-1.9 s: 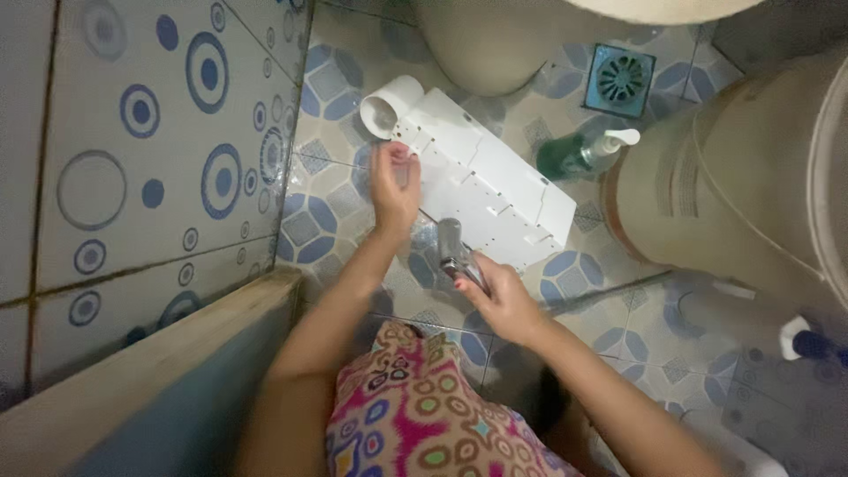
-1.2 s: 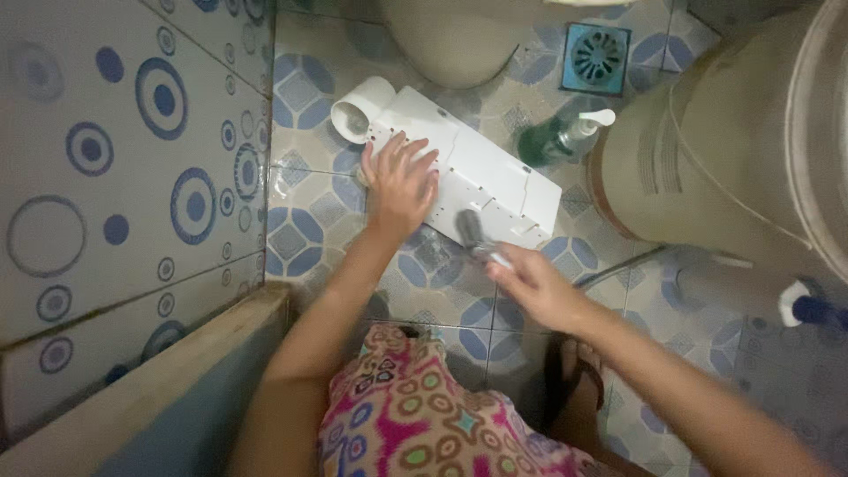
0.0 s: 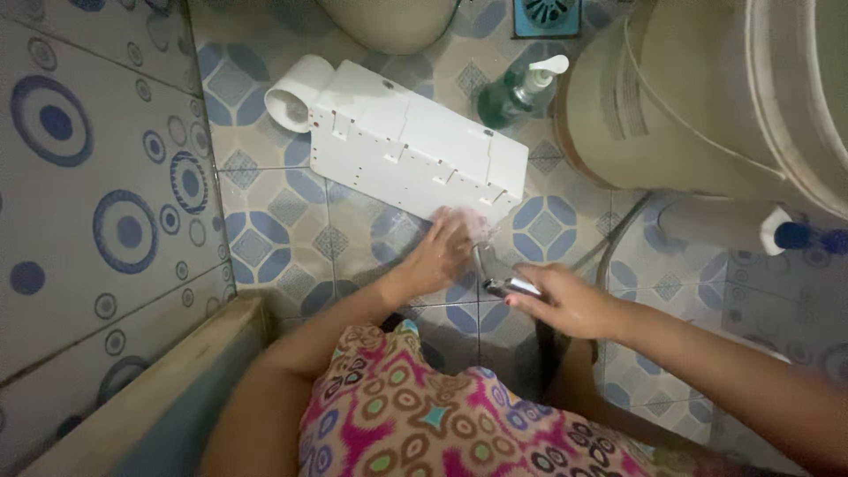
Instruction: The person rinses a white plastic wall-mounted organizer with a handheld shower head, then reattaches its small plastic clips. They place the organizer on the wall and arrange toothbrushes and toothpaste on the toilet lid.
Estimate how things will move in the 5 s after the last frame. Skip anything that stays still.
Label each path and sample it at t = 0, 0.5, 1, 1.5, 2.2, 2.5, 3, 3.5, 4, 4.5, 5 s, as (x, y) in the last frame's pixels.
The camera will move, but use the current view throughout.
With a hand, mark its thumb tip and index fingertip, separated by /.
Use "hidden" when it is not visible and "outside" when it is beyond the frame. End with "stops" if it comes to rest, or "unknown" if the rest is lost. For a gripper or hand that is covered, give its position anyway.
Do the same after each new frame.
white plastic organizer: (408, 148) (391, 154) (397, 160) (375, 188) (434, 188) (443, 188) (428, 178) (410, 170) (408, 184) (400, 196) (408, 206)
chrome handheld shower head: (498, 278) (445, 250) (444, 251) (480, 256) (451, 257) (437, 260) (527, 238) (499, 257) (509, 197) (471, 199) (566, 252)
left hand: (466, 266)/(483, 244) (446, 184)/(444, 154) (453, 140)/(437, 119) (437, 216)/(414, 169) (456, 249)/(451, 244) (454, 256)/(456, 241) (375, 176)/(367, 163) (439, 224)/(447, 200) (437, 218)/(434, 207) (285, 150)/(282, 136) (431, 207)/(426, 191)
right hand: (512, 301)/(525, 299) (464, 280)/(468, 276) (464, 279)/(473, 280) (507, 285)/(515, 290) (476, 281)/(480, 288) (461, 286)/(466, 290) (555, 262)/(552, 273) (531, 280)/(544, 298) (544, 219)/(551, 247) (510, 225)/(509, 250) (592, 268)/(599, 295)

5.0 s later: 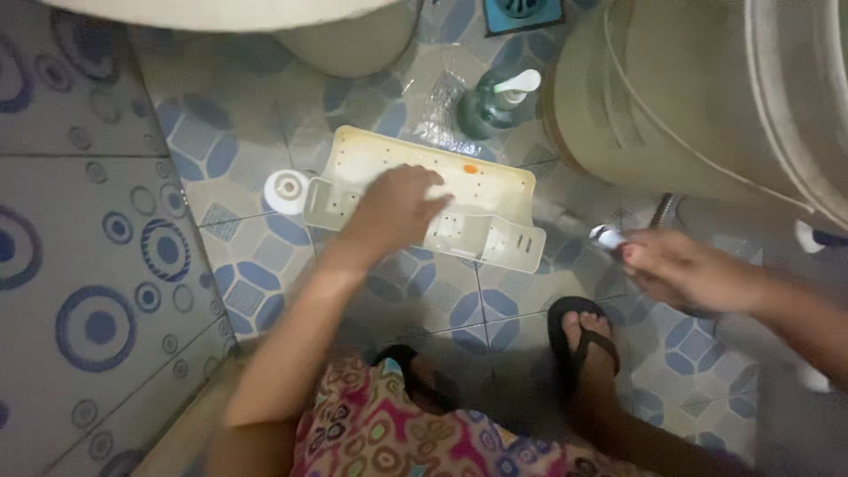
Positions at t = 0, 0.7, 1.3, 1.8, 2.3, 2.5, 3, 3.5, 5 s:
white plastic organizer: (424, 199) (420, 189) (423, 183) (423, 192) (470, 191) (464, 186) (447, 181) (442, 182) (413, 130)
chrome handheld shower head: (596, 233) (569, 290) (540, 280) (526, 288) (445, 272) (451, 278) (506, 255) (535, 235) (649, 229)
left hand: (447, 198)/(441, 181) (451, 227)/(469, 208) (455, 225)/(468, 196) (458, 240)/(468, 183) (435, 229)/(418, 170) (413, 222)/(410, 179) (424, 205)/(436, 185) (413, 193)/(424, 190) (329, 137)/(315, 149)
right hand: (626, 249)/(637, 277) (606, 327)/(605, 328) (568, 312)/(580, 318) (543, 320)/(544, 324) (473, 301)/(477, 297) (480, 305)/(489, 304) (528, 278)/(534, 287) (559, 247)/(563, 277) (692, 227)/(656, 282)

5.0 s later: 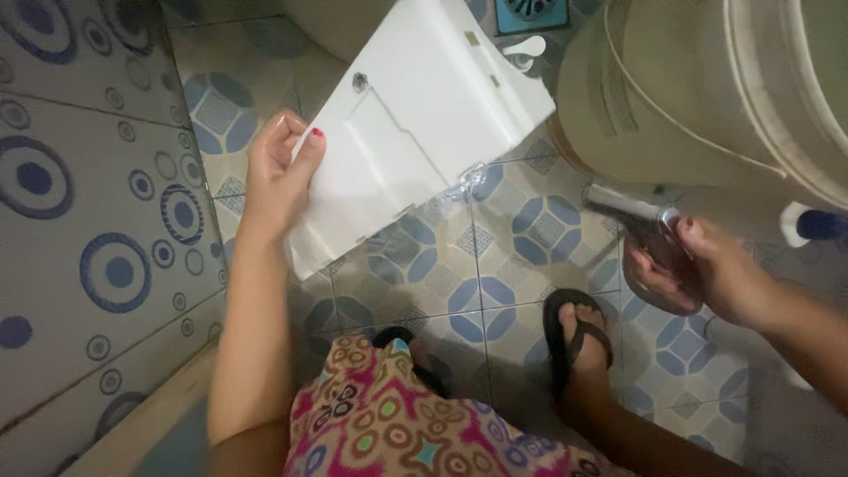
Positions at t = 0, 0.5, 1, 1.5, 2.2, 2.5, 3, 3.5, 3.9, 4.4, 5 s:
white plastic organizer: (404, 126) (430, 143) (454, 160) (418, 214) (449, 260) (463, 267) (469, 266) (465, 263) (444, 245) stops
chrome handheld shower head: (643, 219) (598, 248) (593, 254) (627, 247) (497, 227) (480, 204) (467, 202) (475, 198) (568, 247) (583, 254) (593, 246)
left hand: (322, 135)/(310, 147) (342, 132)/(338, 144) (385, 136)/(383, 151) (453, 269)/(396, 268) (465, 296)/(438, 297) (473, 308)/(447, 306) (484, 312)/(451, 307) (480, 309)/(450, 307) (470, 294)/(432, 294) (475, 296)/(429, 297) (461, 292)/(428, 294)
right hand: (685, 215)/(652, 272) (639, 278)/(624, 297) (634, 294)/(606, 292) (686, 291)/(665, 296) (531, 251)/(538, 274) (510, 224)/(516, 247) (496, 225)/(498, 244) (504, 222)/(512, 242) (602, 268)/(608, 291) (618, 276)/(619, 299) (629, 258)/(617, 281)

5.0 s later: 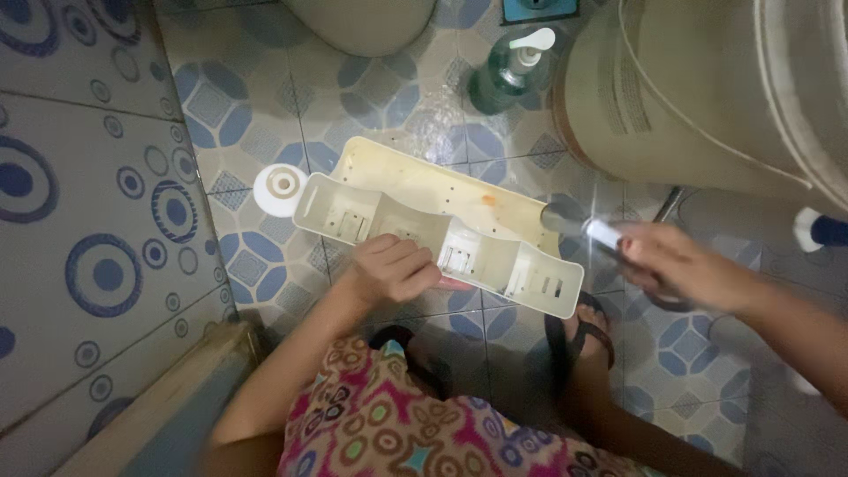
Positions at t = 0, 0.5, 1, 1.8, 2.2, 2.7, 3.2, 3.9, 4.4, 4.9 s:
white plastic organizer: (435, 225) (430, 230) (462, 225) (245, 169) (241, 176) (243, 183) (294, 189) (299, 191) (288, 235) (281, 239)
chrome handheld shower head: (588, 228) (578, 196) (566, 204) (548, 215) (533, 207) (509, 196) (491, 187) (459, 184) (444, 218) (447, 220)
left hand: (453, 273)/(419, 274) (454, 276)/(404, 276) (422, 267)/(356, 240) (236, 173)/(290, 142) (259, 160)/(302, 137) (266, 167)/(297, 141) (286, 180)/(304, 148) (226, 179)/(264, 194) (223, 221)/(245, 243) (409, 231)/(365, 200)
right hand: (624, 241)/(610, 264) (585, 211)/(583, 225) (564, 245)/(560, 236) (543, 229)/(550, 228) (530, 230)/(538, 230) (514, 227)/(516, 219) (486, 215)/(484, 200) (451, 210)/(453, 212) (442, 246)/(441, 242) (474, 231)/(458, 233)

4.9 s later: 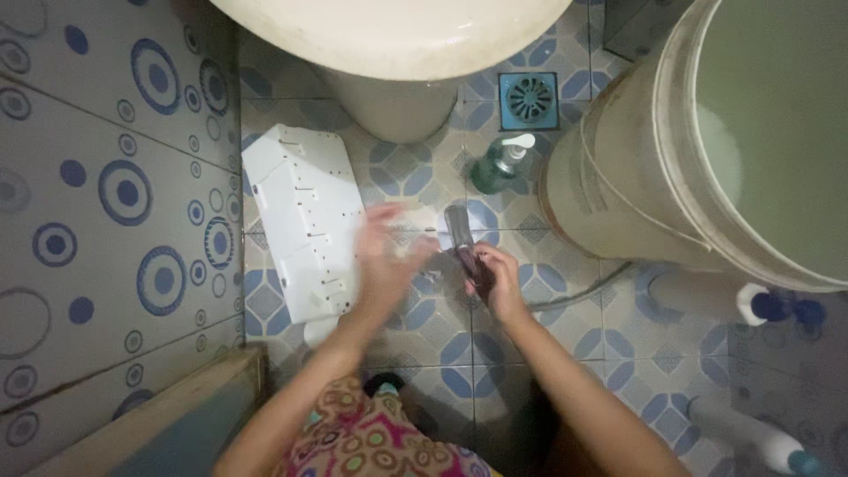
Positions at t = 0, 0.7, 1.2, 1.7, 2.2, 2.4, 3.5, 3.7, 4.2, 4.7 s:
chrome handheld shower head: (464, 242) (516, 306) (510, 313) (499, 305) (443, 264) (421, 254) (446, 187) (517, 179) (555, 192) (493, 216)
left hand: (431, 244)/(398, 210) (519, 349)/(523, 318) (516, 357)/(512, 328) (506, 344)/(506, 319) (473, 293)/(464, 270) (449, 283)/(434, 248) (313, 233)/(338, 224) (313, 227)/(334, 221) (327, 231)/(323, 224) (304, 241)/(292, 229)
right hand: (487, 256)/(472, 256) (508, 208)/(498, 220) (497, 203)/(499, 219) (501, 212)/(493, 216) (479, 242)/(450, 247) (439, 278)/(431, 247) (459, 246)/(459, 235) (523, 246)/(497, 215) (560, 261)/(527, 230) (503, 263)/(471, 253)

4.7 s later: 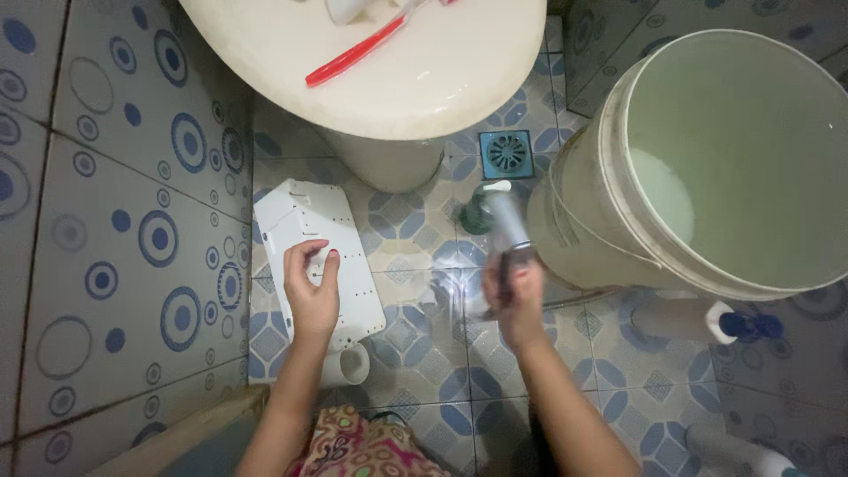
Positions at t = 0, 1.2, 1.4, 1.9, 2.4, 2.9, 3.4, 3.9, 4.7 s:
white plastic organizer: (321, 269) (344, 237) (341, 230) (284, 225) (260, 140) (160, 111) (150, 103) outside outside
chrome handheld shower head: (509, 236) (457, 250) (437, 251) stops
left hand: (333, 255)/(324, 244) (359, 262)/(297, 251) (358, 265)/(300, 242) (335, 303)/(254, 257) (307, 272)/(233, 213) (262, 259)/(175, 192) (97, 220)/(132, 181) outside (19, 169)/(72, 163)
right hand: (518, 277)/(487, 272) (449, 273)/(462, 254) (416, 259)/(422, 245) (366, 250)/(369, 240) (347, 217)/(359, 204) (276, 213)/(298, 184) (332, 142)/(312, 137) (281, 97)/(285, 56) outside

